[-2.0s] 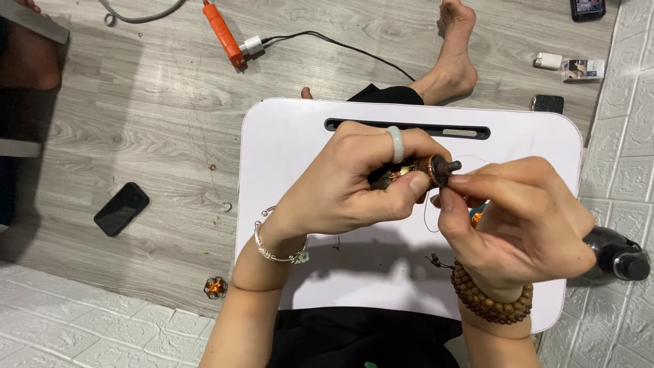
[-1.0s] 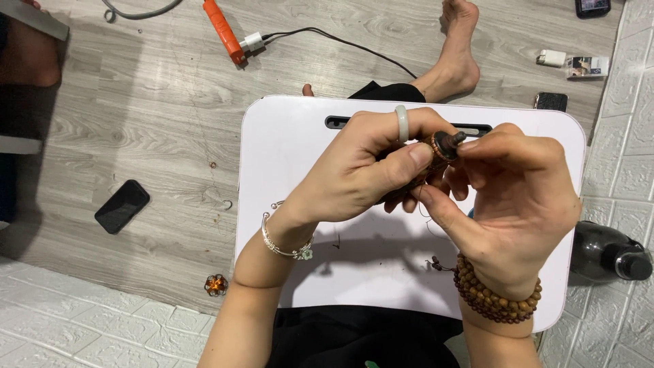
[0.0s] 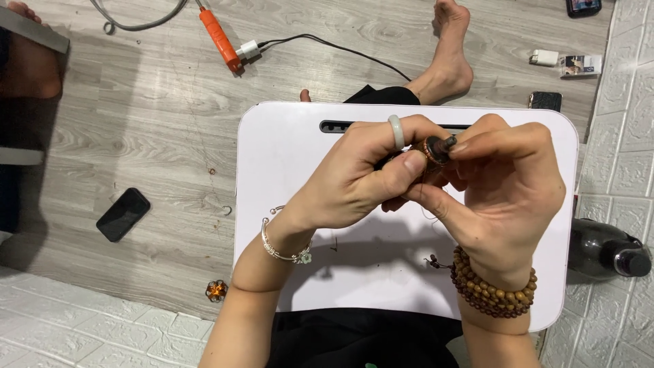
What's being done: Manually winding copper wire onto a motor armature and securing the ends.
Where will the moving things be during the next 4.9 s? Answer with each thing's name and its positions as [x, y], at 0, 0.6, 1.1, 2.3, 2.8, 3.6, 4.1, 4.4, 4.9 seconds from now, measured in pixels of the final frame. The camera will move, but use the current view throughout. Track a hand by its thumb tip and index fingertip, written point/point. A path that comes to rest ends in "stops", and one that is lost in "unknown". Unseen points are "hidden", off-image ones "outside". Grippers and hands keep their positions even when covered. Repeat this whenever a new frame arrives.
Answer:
motor armature: [424, 156] [434, 164] [435, 162] [425, 160] [417, 172] [433, 191] [433, 191] [432, 190] [418, 168]
thin copper wire strand: [423, 202] [423, 207] [426, 207] [435, 195] [448, 185] [483, 184] [491, 180] [496, 181] [457, 183]
left hand: [422, 158]/[451, 156] [427, 173]/[456, 168] [424, 170]/[452, 164] [421, 175]/[445, 154] [418, 183]/[442, 168] [432, 204]/[450, 177] [426, 207]/[449, 177] [433, 206]/[452, 180] [423, 184]/[441, 154]
right hand: [414, 191]/[473, 149] [430, 185]/[472, 160] [434, 174]/[454, 133] [436, 201]/[460, 180] [458, 183]/[466, 182] [492, 174]/[512, 178] [496, 169]/[518, 180] [503, 171]/[524, 180] [458, 200]/[476, 184]

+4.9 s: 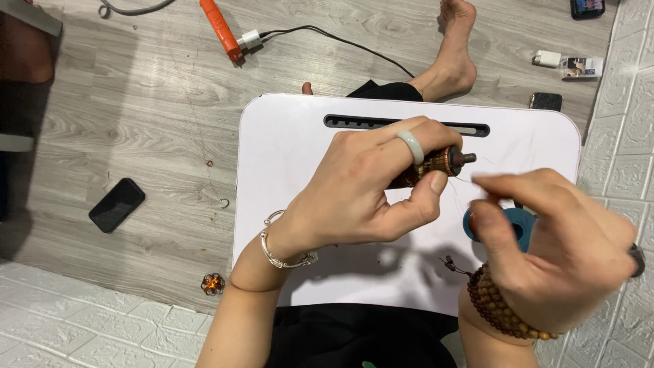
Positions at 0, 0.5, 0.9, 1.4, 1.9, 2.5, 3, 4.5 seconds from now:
motor armature: [431, 166] [433, 168] [425, 170] [420, 171] [418, 177] [438, 184] [436, 180] [432, 156]
thin copper wire strand: [468, 181] [454, 180] [459, 174] [458, 170] [461, 169] [497, 175] [508, 182] [450, 177]
left hand: [436, 183]/[457, 151] [434, 184]/[455, 145] [432, 184]/[452, 154] [428, 181]/[448, 163] [425, 188]/[440, 175] [443, 199]/[455, 179] [438, 196]/[459, 164] [433, 172]/[450, 138]
right hand: [469, 198]/[489, 183] [465, 183]/[476, 178] [465, 175]/[481, 170] [464, 170]/[478, 166] [455, 176]/[466, 167] [505, 168]/[526, 168] [519, 175]/[544, 180] [457, 185]/[466, 175]

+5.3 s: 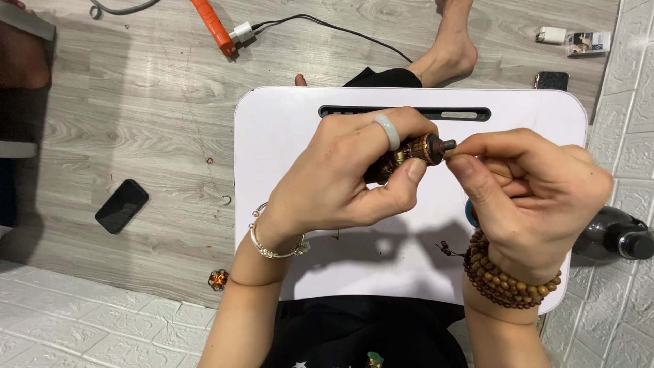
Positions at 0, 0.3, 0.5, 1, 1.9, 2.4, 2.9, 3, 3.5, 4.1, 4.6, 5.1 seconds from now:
motor armature: [407, 156] [409, 161] [406, 168] [406, 183] [424, 135] [415, 146] [409, 155] [410, 155] [406, 160] [406, 164] [414, 162] [424, 158]
thin copper wire strand: [447, 156] [445, 150] [435, 153] [418, 163] [446, 148] [442, 161] [438, 164] [441, 162] [443, 160] [444, 159] [457, 159] [464, 156]
left hand: [417, 171]/[429, 145] [418, 175]/[430, 155] [413, 185]/[422, 168] [409, 193]/[387, 190] [433, 144]/[422, 120] [428, 156]/[429, 111] [424, 172]/[438, 129] [425, 172]/[439, 131] [424, 170]/[440, 139] [418, 181]/[442, 141] [430, 182]/[456, 141] [431, 181]/[464, 128]
right hand: [452, 151]/[463, 149] [446, 152]/[457, 145] [443, 154]/[447, 146] [428, 165]/[428, 162] [453, 148]/[464, 144] [457, 167]/[469, 161] [449, 170]/[457, 162] [451, 166]/[460, 159] [449, 165]/[460, 161] [450, 166]/[460, 162] [462, 166]/[472, 160] [471, 163]/[483, 159]

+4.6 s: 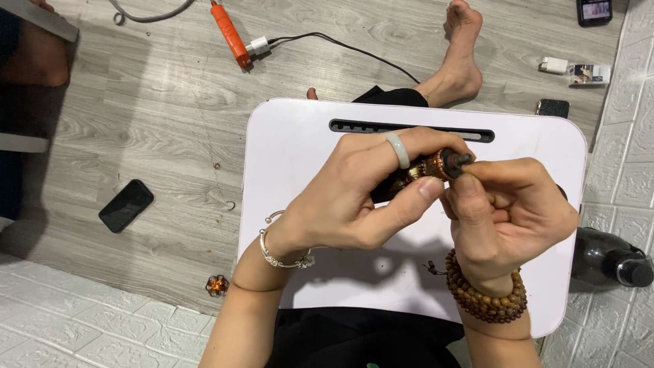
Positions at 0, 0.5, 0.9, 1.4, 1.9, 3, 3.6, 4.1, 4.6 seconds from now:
motor armature: [421, 172] [431, 168] [429, 154] [429, 182] [426, 161] [428, 176] [415, 170] [409, 178] [408, 178]
thin copper wire strand: [461, 172] [468, 169] [463, 174] [498, 127] [451, 178] [465, 183] [449, 195] [447, 185] [441, 163]
left hand: [436, 191]/[461, 154] [437, 190]/[470, 142] [435, 175]/[462, 134] [435, 200]/[460, 165] [432, 177]/[449, 141] [436, 193]/[456, 156] [426, 189]/[441, 158] [422, 197]/[437, 168] [418, 197]/[428, 172]
right hand: [466, 178]/[476, 173] [475, 177]/[486, 173] [480, 185]/[492, 174] [510, 127]/[516, 120] [451, 179]/[467, 174] [465, 181]/[490, 180] [457, 196]/[472, 192] [451, 185]/[465, 177] [445, 169]/[453, 160]

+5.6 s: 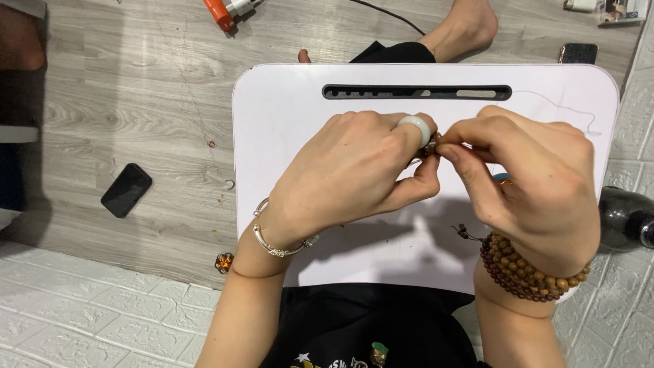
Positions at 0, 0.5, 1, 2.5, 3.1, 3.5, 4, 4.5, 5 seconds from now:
motor armature: [424, 149] [405, 120] [401, 134] [402, 168] [414, 149] [424, 124] [423, 109] [409, 141] [410, 155]
thin copper wire strand: [437, 146] [441, 137] [437, 140] [429, 143] [420, 132] [435, 123] [443, 129] [443, 147] [456, 151]
left hand: [432, 159]/[407, 152] [421, 131]/[427, 84] [420, 153]/[432, 114] [415, 181]/[406, 161] [412, 158]/[383, 164] [421, 138]/[396, 136] [425, 116]/[418, 71] [427, 160]/[440, 107] [430, 175]/[448, 137]
right hand: [445, 147]/[450, 141] [452, 140]/[465, 135] [449, 144]/[461, 137] [433, 146]/[439, 140] [425, 133]/[433, 132] [438, 126]/[444, 120] [452, 130]/[462, 127] [455, 152]/[461, 146] [462, 157]/[470, 150]

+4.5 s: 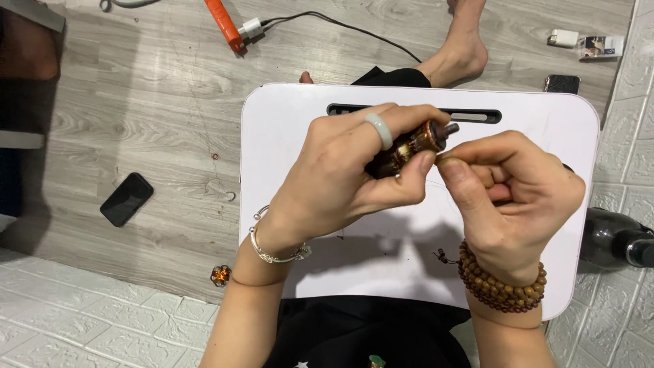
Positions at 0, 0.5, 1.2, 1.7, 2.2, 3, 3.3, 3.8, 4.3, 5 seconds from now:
motor armature: [409, 148] [409, 160] [410, 167] [408, 148] [405, 155] [413, 138] [415, 138] [438, 139] [425, 145] [414, 143]
thin copper wire strand: [438, 157] [450, 161] [452, 161] [444, 144] [443, 149] [451, 126] [455, 125] [466, 131] [467, 141] [449, 147]
left hand: [424, 166]/[436, 118] [427, 178]/[443, 144] [436, 189]/[460, 140] [426, 168]/[461, 121] [431, 175]/[456, 137] [437, 160]/[459, 89] [437, 158]/[453, 92] [442, 159]/[461, 106] [442, 166]/[465, 107] [434, 159]/[469, 116]
right hand: [449, 162]/[455, 157] [455, 166]/[462, 160] [459, 164]/[466, 159] [449, 149]/[457, 147] [445, 155]/[457, 152] [453, 131]/[461, 130] [457, 130]/[463, 125] [467, 134]/[470, 126] [472, 145]/[476, 142] [458, 150]/[467, 145]

